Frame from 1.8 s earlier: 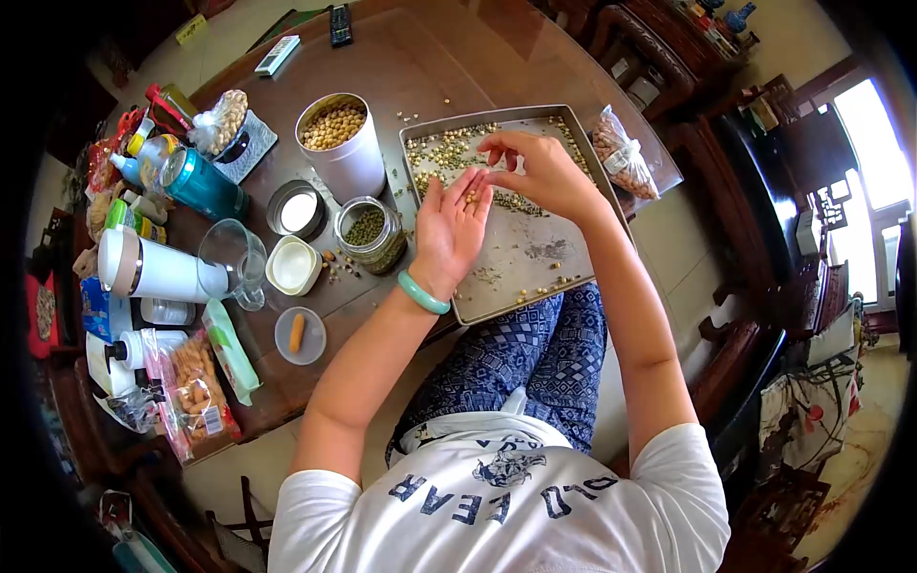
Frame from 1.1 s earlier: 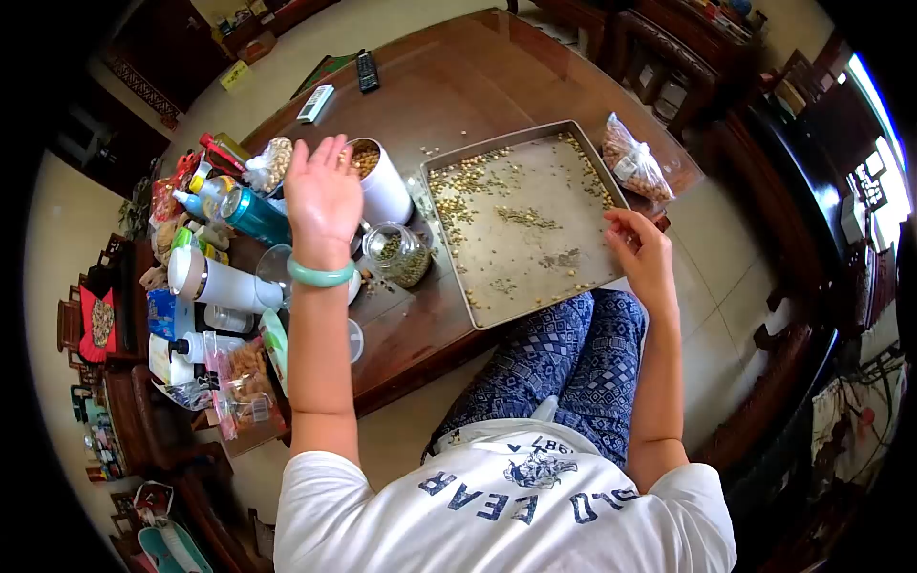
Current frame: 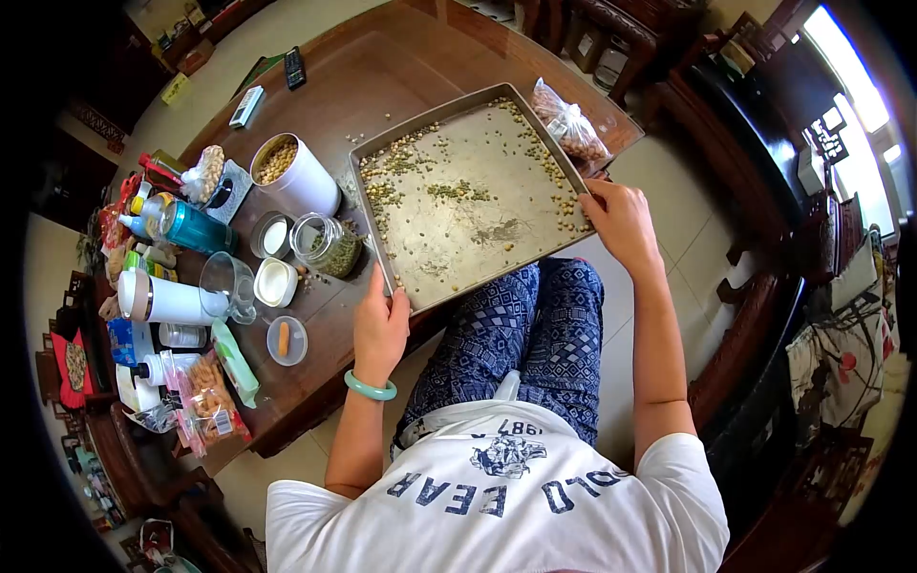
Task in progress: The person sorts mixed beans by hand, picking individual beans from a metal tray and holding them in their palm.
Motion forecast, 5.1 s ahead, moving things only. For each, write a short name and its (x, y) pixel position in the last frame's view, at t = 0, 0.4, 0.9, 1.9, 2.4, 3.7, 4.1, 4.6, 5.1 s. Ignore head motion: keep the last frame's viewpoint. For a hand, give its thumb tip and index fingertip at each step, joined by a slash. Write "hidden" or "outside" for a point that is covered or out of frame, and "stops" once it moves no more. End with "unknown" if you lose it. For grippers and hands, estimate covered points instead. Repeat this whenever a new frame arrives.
handful of yellow soybeans: hidden hidden hidden hidden hidden hidden hidden (459, 195) (454, 230)
left hand: (402, 291)/(381, 260) (393, 289)/(384, 248) (393, 289)/(377, 252) (420, 297)/(393, 266) (454, 243)/(473, 223) (453, 249)/(462, 233) (446, 246)/(460, 232) (434, 234)/(450, 224) (421, 214)/(422, 196)
right hand: (586, 198)/(589, 196) (599, 192)/(599, 188) (599, 193)/(607, 194) (578, 206)/(579, 195) (529, 166)/(529, 144) (370, 186)/(363, 172) (393, 182)/(398, 179) (451, 170)/(453, 169) (462, 202)/(436, 187)

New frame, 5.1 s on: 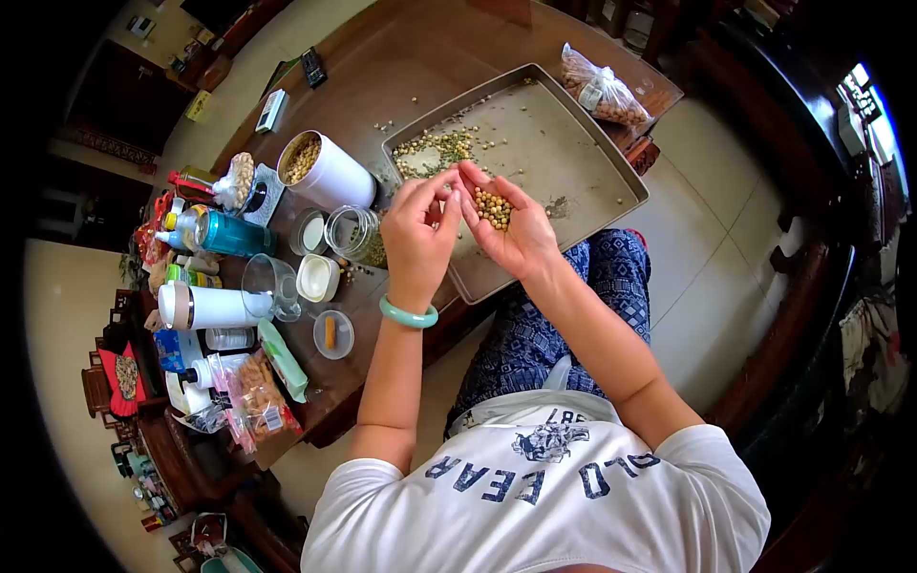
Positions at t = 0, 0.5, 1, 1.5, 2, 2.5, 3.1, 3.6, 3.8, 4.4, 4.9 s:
left hand: (454, 196)/(454, 178) (469, 207)/(479, 186) (475, 213)/(481, 200) (470, 197)/(477, 191) (379, 180)/(375, 165) (285, 162)/(287, 149) (480, 219)/(482, 194) (489, 222)/(486, 207) (486, 217)/(485, 207) (405, 194)/(409, 182) (293, 158)/(290, 150)
right hand: (498, 179)/(469, 167) (499, 178)/(459, 174) (499, 182)/(472, 188) (500, 181)/(462, 180) (500, 178)/(454, 176) stops

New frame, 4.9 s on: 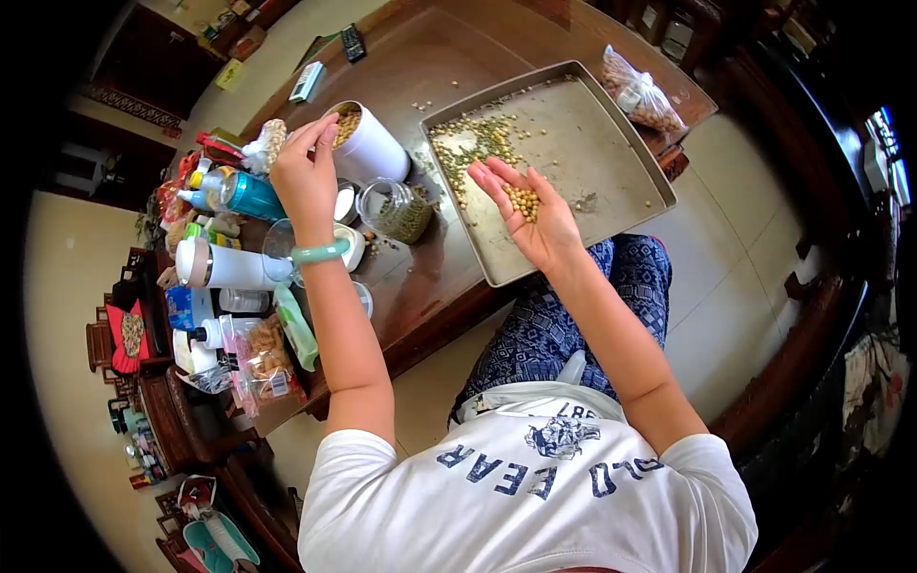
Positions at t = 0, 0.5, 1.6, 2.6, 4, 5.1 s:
handful of yellow soybeans: (521, 202) (520, 206) hidden hidden (513, 185) (462, 211)
red-framed stool: hidden hidden hidden (586, 363) hidden (554, 355)
left hand: (333, 125)/(331, 117) (502, 204)/(504, 185) (413, 287)/(413, 297) (615, 377)/(600, 394) (483, 171)/(485, 146) (437, 189)/(438, 166)
right hand: (530, 168)/(488, 164) (528, 165)/(484, 164) (564, 174)/(595, 201) (605, 124)/(652, 171) (543, 111)/(504, 148) (531, 176)/(521, 167)

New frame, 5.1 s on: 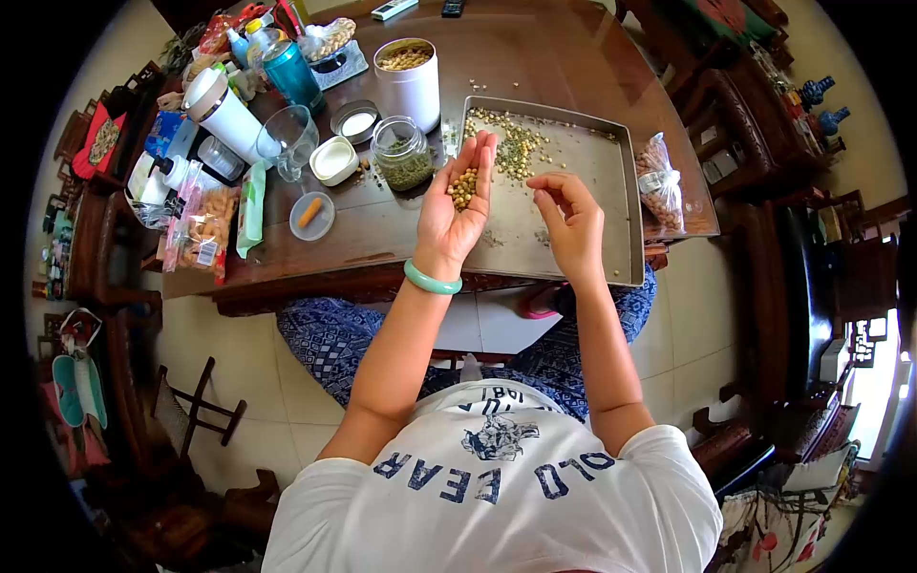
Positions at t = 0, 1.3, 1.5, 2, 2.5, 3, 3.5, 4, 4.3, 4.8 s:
handful of yellow soybeans: (463, 188) (498, 154) (472, 174) (365, 222) (434, 233) (446, 233) (461, 199) (469, 195) (473, 201) (450, 202)
left hand: (453, 157)/(468, 137) (496, 123)/(529, 119) (465, 140)/(502, 133) (342, 196)/(369, 165) (415, 194)/(457, 172) (420, 181)/(475, 164) (436, 164)/(477, 153) (445, 165)/(481, 154) (451, 174)/(491, 154) (427, 175)/(463, 149)
right hand: (539, 192)/(535, 180) (532, 157)/(530, 137) (518, 132)/(515, 111) (444, 180)/(439, 162) (449, 228)/(436, 203) (458, 214)/(442, 202) (476, 154)/(466, 147) (493, 144)/(485, 138) (462, 76)/(456, 67) (438, 43)/(433, 34)

